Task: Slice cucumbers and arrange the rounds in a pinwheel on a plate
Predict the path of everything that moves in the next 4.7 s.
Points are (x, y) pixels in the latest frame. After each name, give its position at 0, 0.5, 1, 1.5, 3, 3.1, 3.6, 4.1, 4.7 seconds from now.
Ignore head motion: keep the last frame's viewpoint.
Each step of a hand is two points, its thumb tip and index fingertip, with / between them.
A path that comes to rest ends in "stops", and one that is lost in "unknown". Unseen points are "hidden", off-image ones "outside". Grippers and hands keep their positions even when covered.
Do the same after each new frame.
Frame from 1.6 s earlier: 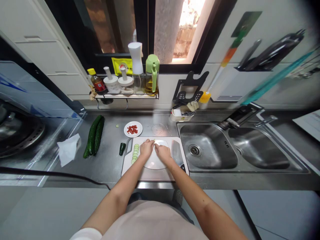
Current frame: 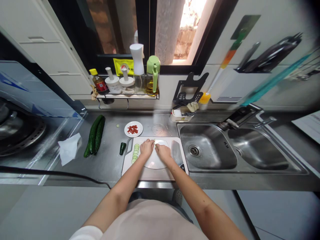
thin cucumber slice: (134, 160) (134, 160) (134, 160) (134, 159) (149, 158) (149, 156) (151, 157) (149, 153) (151, 150)
left hand: (153, 143)/(154, 142) (153, 143)/(154, 142) (147, 145)/(148, 142) (134, 158)/(133, 155) (149, 155)/(147, 153) (150, 155)/(148, 153) (149, 151)/(151, 152) (151, 153)/(149, 146) (153, 153)/(150, 147)
right hand: (157, 147)/(157, 146) (157, 148)/(157, 147) (159, 150)/(159, 149) (161, 160)/(160, 157) (151, 154)/(149, 151) (151, 154)/(150, 153) (155, 152)/(153, 153) stops

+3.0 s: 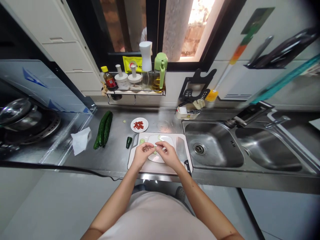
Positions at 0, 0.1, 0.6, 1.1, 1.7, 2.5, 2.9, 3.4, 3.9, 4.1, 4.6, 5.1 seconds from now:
thin cucumber slice: (155, 149) (156, 148) (157, 148) (156, 144) (157, 142) (159, 136) stops
left hand: (155, 148)/(153, 147) (156, 148)/(154, 146) (155, 144)/(156, 146) (157, 146)/(155, 140) (159, 146)/(156, 140) (159, 137)/(157, 135) (158, 138)/(157, 137) (156, 140)/(157, 138) (156, 140)/(157, 139) (156, 140)/(157, 139) (156, 140)/(157, 138) (159, 139)/(157, 139)
right hand: (157, 147)/(155, 145) (157, 147)/(156, 147) (161, 145)/(159, 147) (160, 147)/(159, 149) (159, 145)/(160, 147) (163, 135)/(162, 136) (164, 136)/(162, 137) stops

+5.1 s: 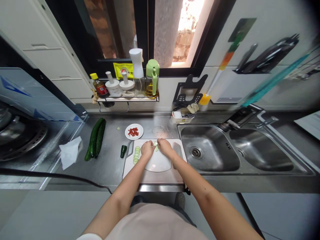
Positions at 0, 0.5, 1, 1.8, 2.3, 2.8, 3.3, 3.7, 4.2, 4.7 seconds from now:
left hand: (154, 146)/(153, 146) (155, 145)/(152, 145) (155, 145)/(152, 145) (155, 145)/(152, 145) (155, 145)/(154, 144) (154, 150)/(155, 148) (153, 152)/(155, 150) (153, 152)/(155, 149) (153, 152)/(157, 148) (151, 158)/(155, 153)
right hand: (159, 144)/(158, 144) (161, 144)/(161, 144) (162, 145)/(162, 143) (162, 145)/(162, 144) (160, 147)/(160, 146) (159, 149)/(158, 148) (159, 150)/(157, 150) (158, 151)/(157, 149) (159, 149)/(158, 147) (158, 153)/(157, 153)

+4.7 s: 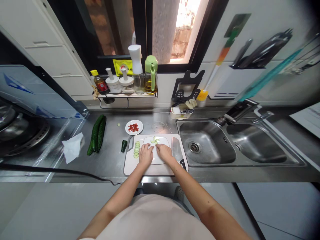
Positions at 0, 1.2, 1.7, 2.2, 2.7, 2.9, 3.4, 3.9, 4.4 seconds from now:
thin cucumber slice: (136, 155) (136, 154) (136, 154) (153, 145) (154, 143) (155, 142) (154, 142) (156, 141) (164, 144)
left hand: (151, 151)/(154, 147) (136, 156)/(133, 156) (138, 154)/(137, 153) (153, 146)/(152, 144) (153, 141)/(153, 141) (154, 143)/(153, 140) (156, 146)/(152, 138) (159, 144)/(155, 136) (163, 146)/(162, 140)
right hand: (158, 147)/(156, 147) (164, 157)/(161, 154) (163, 155)/(160, 154) (156, 145)/(154, 143) (159, 145)/(155, 144) (158, 145)/(155, 144) (159, 147)/(156, 147) (159, 146)/(159, 149) (166, 147)/(165, 150)

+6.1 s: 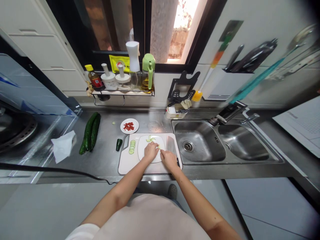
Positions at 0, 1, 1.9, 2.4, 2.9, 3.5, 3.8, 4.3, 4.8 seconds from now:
left hand: (158, 148)/(158, 146) (159, 146)/(159, 144) (159, 146)/(159, 144) (158, 146)/(159, 144) (158, 146)/(159, 144) (152, 151)/(154, 149) (134, 152)/(135, 150) (131, 152)/(127, 152) (132, 151)/(131, 150)
right hand: (162, 154)/(161, 153) (162, 152)/(161, 150) (162, 152)/(162, 150) (162, 152)/(162, 150) (162, 150)/(162, 149) (163, 152)/(162, 150) (162, 153)/(161, 151) (156, 157)/(154, 156) (156, 157)/(154, 157)

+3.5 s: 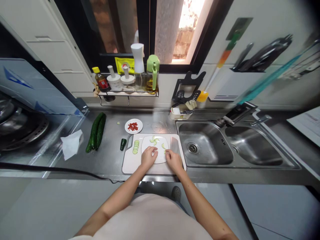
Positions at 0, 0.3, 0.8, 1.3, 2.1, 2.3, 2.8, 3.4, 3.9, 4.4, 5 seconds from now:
thin cucumber slice: (135, 151) (135, 151) (135, 151) (133, 152) (150, 143) stops
left hand: (156, 151)/(157, 149) (138, 152)/(139, 150) (135, 152)/(131, 152) (135, 151)/(135, 151) (150, 142)/(148, 140) (148, 141)/(146, 140) (150, 142)/(149, 139) (151, 144)/(149, 137) stops
right hand: (167, 153)/(166, 151) (166, 154)/(164, 152) (160, 158)/(158, 157) (160, 158)/(158, 158) (152, 141)/(151, 141) (154, 140)/(153, 143) (153, 144)/(153, 146) stops

